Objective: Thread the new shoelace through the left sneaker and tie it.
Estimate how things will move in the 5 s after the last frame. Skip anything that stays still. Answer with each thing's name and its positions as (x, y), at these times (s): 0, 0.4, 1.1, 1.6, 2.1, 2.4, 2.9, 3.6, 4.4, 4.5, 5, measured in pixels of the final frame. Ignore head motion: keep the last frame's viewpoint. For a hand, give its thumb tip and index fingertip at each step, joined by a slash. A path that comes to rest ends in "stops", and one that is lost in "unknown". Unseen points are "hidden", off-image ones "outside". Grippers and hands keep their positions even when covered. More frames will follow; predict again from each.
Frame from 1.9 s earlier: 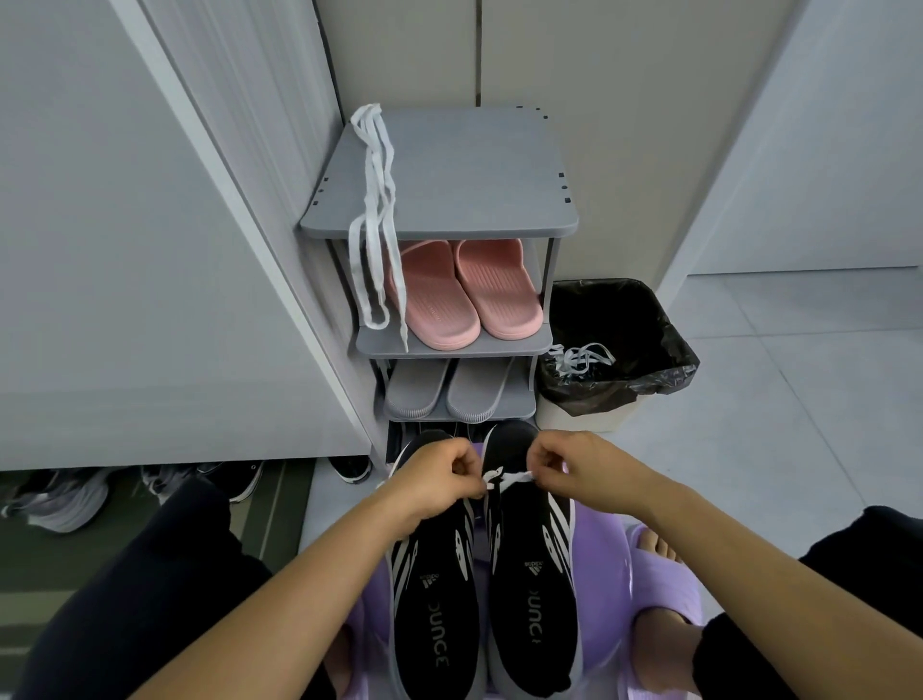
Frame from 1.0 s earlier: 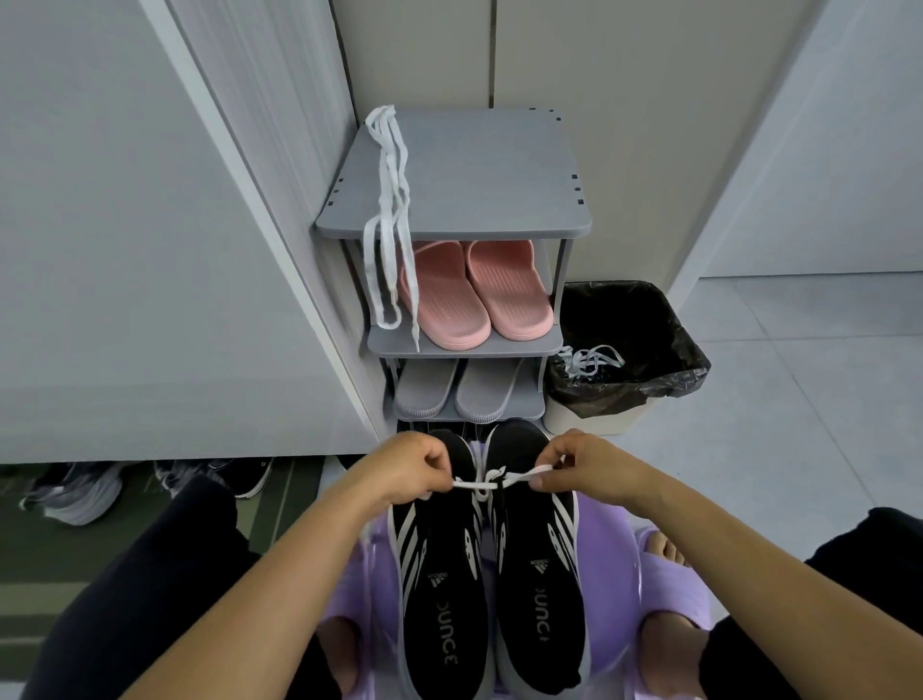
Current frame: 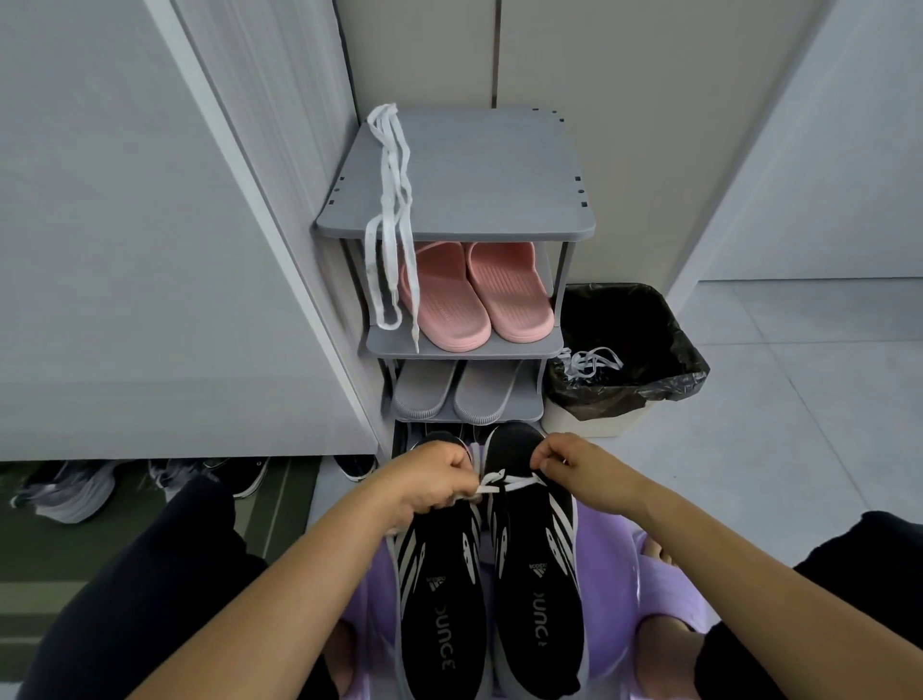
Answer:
white shoelace: (498, 482) (494, 484) (497, 473) (498, 465) (493, 470) (498, 468) (490, 470) (501, 485) (428, 470) stops
left hand: (473, 492)/(474, 485) (480, 468)/(469, 462) (491, 441)/(495, 431) (408, 367)/(420, 372) (468, 422)/(462, 372) (502, 403)/(507, 432) (477, 419)/(474, 380) (513, 438)/(516, 451) (533, 489)/(530, 493) (536, 489)/(533, 492) (539, 487)/(536, 488)
right hand: (539, 457)/(530, 465) (533, 457)/(516, 462) (500, 435)/(505, 434) (604, 334)/(604, 354) (548, 398)/(533, 409) (535, 396)/(525, 400) (521, 415)/(509, 404) (508, 453)/(518, 444) (562, 501)/(555, 501) stops

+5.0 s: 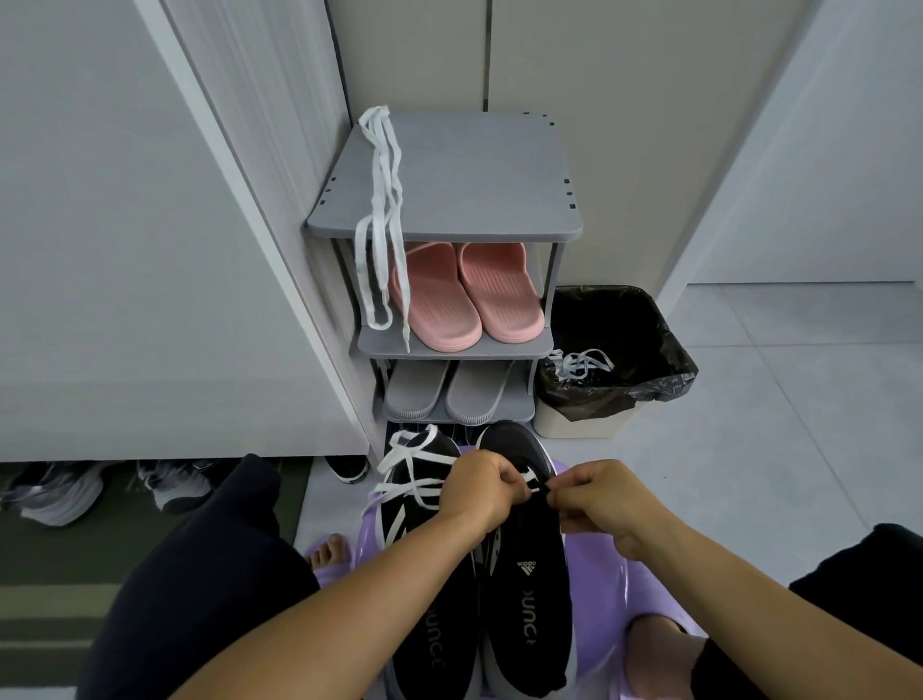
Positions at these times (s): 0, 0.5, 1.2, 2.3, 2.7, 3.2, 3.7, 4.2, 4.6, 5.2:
white shoelace: (418, 468) (417, 469) (418, 469) (418, 469) (416, 467) (412, 468) (416, 470) (416, 470) (514, 475) (510, 478)
left hand: (528, 486)/(526, 487) (522, 485)/(521, 489) (526, 485)/(529, 481) (527, 480)/(526, 480) (515, 475)/(514, 480) (524, 475)/(521, 477) (532, 475)/(531, 480) (531, 470)/(531, 471) (526, 492)/(515, 427) (507, 466)/(485, 414)
right hand: (550, 502)/(545, 493) (548, 502)/(540, 502) (550, 498)/(542, 496) (522, 495)/(542, 509) (533, 490)/(534, 488) (547, 492)/(545, 487) (543, 485)/(541, 481) (545, 477)/(541, 484) (572, 463)/(566, 472) (537, 487)/(535, 471)

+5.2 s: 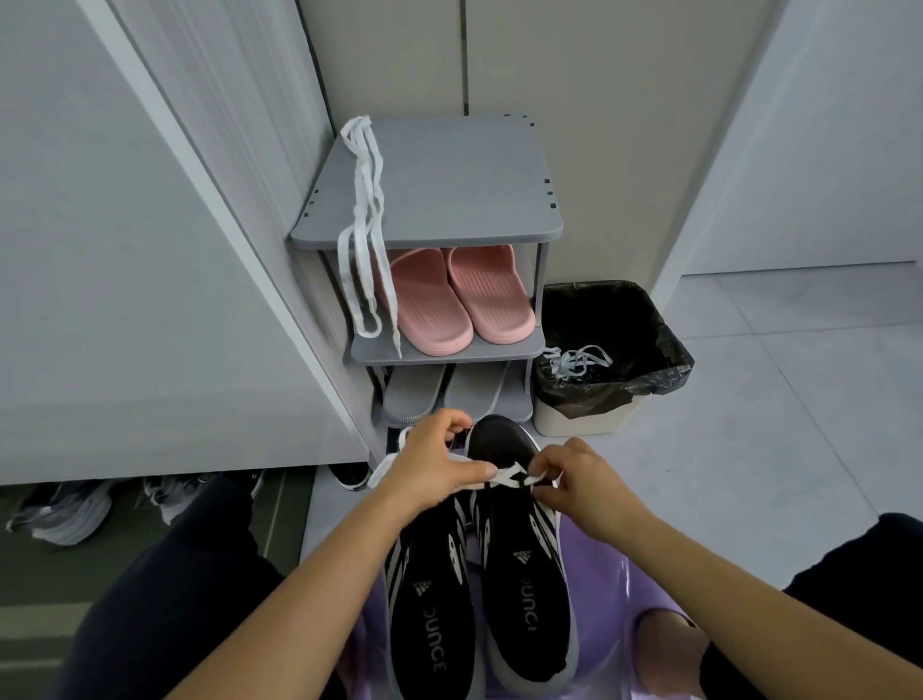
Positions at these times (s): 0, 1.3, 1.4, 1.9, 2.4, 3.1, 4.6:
left hand: (501, 467)/(478, 416) (473, 486)/(472, 485) (478, 481)/(476, 480) (475, 478)/(471, 484) (478, 468)/(474, 472) (484, 481)/(477, 484) (422, 365)/(427, 368)
right hand: (533, 486)/(530, 470) (585, 456)/(601, 465) (548, 461)/(564, 493) (579, 436)/(579, 455) (565, 439)/(567, 452) (532, 442)/(535, 463) (599, 436)/(601, 440)

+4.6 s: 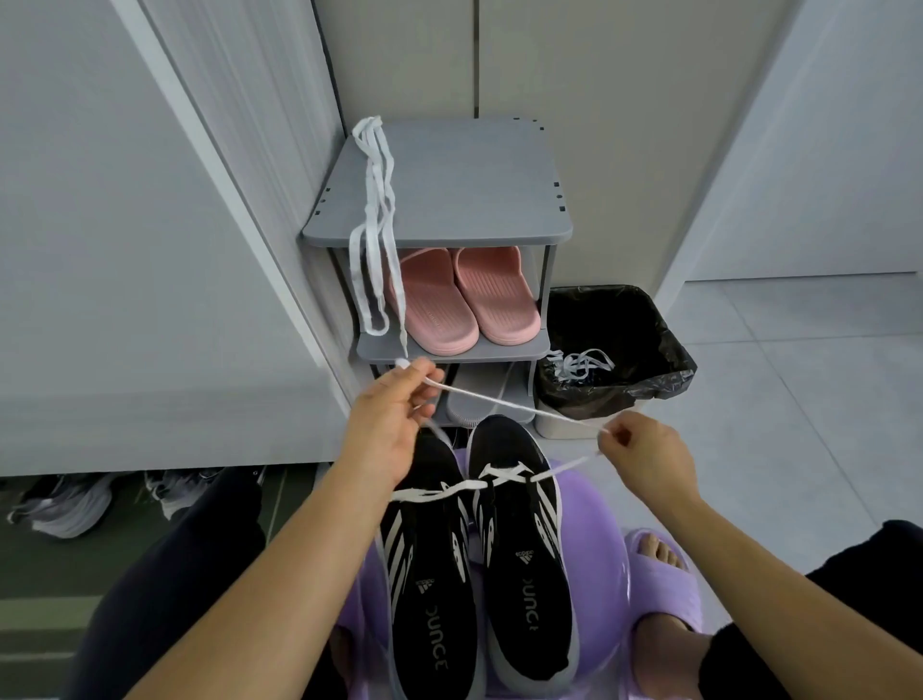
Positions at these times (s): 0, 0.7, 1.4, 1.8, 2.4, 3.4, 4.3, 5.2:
left hand: (429, 363)/(435, 366) (482, 389)/(492, 389) (482, 412)/(503, 414) (510, 455)/(509, 450) (515, 471)/(489, 461) (480, 505)/(482, 487) (484, 493)/(486, 484) (461, 470)/(461, 468)
right hand: (603, 438)/(605, 442) (552, 420)/(555, 429) (547, 401)/(541, 418) (502, 456)/(496, 453) (509, 481)/(515, 485) (487, 481)/(493, 484) (487, 487)/(491, 488) (494, 485)/(493, 453)

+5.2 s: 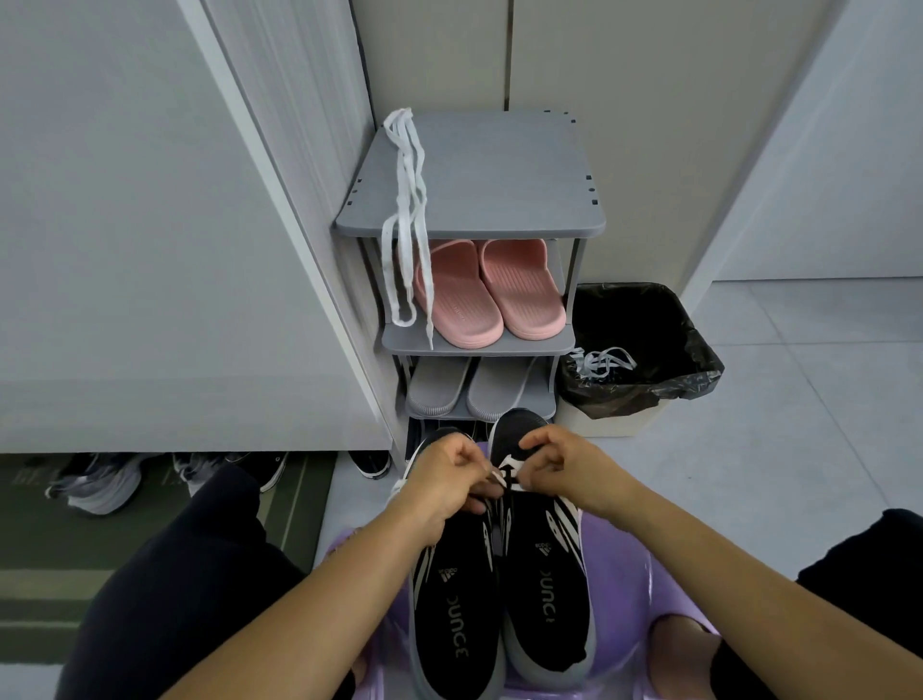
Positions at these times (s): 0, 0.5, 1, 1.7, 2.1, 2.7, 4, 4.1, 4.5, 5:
white shoelace: (508, 471) (510, 478) (507, 476) (498, 475) (521, 472) (519, 473) (522, 459) (523, 458) (534, 437) (515, 435)
left hand: (484, 463)/(485, 461) (438, 434)/(435, 433) (327, 431)/(338, 424) (362, 420)/(357, 434) (504, 486)/(498, 479) (501, 478)/(495, 486) (504, 416)/(524, 401) (527, 437)/(539, 426) (513, 454)/(508, 448) (472, 395)/(455, 363)
right hand: (517, 479)/(516, 447) (565, 445)/(547, 440) (575, 445)/(572, 457) (554, 454)/(566, 474) (547, 463)/(552, 473) (535, 462)/(536, 474) (551, 379)/(556, 388) (561, 373)/(563, 381) (661, 326)/(658, 332) (642, 409)/(641, 415)

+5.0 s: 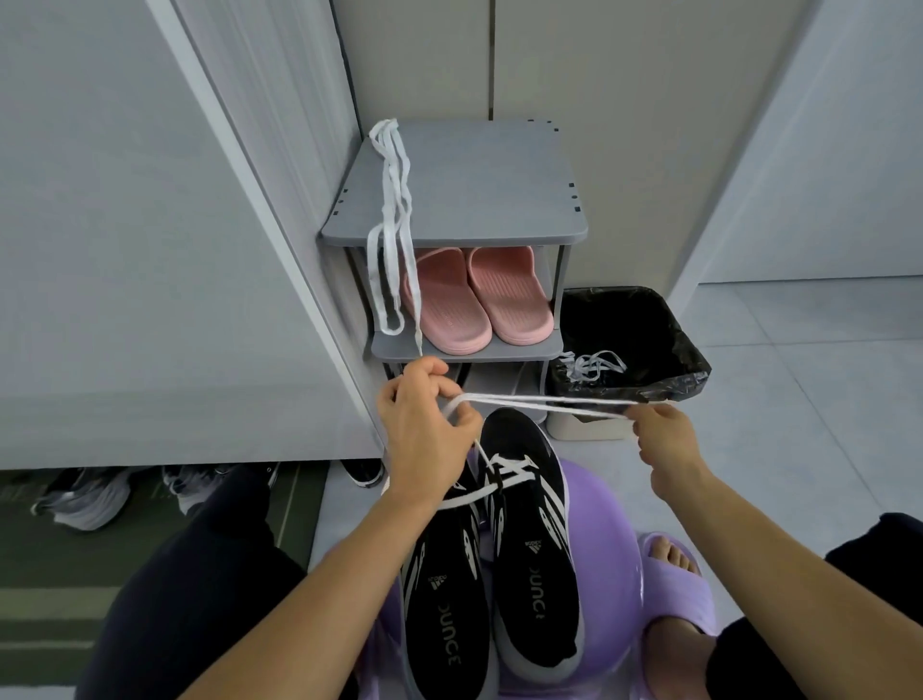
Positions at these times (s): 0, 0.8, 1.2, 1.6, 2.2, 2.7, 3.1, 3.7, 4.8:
white shoelace: (505, 440) (509, 467) (507, 469) (478, 452) (468, 462) (499, 467) (482, 460) (488, 461) (515, 468)
left hand: (460, 401)/(443, 369) (518, 425)/(519, 391) (524, 429)/(524, 410) (385, 436)/(382, 446) (464, 407)/(473, 414) (486, 400)/(495, 376) (416, 392)/(401, 412) (467, 423)/(466, 434) (523, 474)/(519, 474)
right hand: (630, 412)/(629, 417) (537, 397)/(516, 399) (511, 402)/(495, 403) (563, 378)/(553, 377) (480, 410)/(482, 434) (497, 405)/(504, 432) (523, 396)/(520, 410) (531, 413)/(532, 434) (539, 493)/(540, 488)

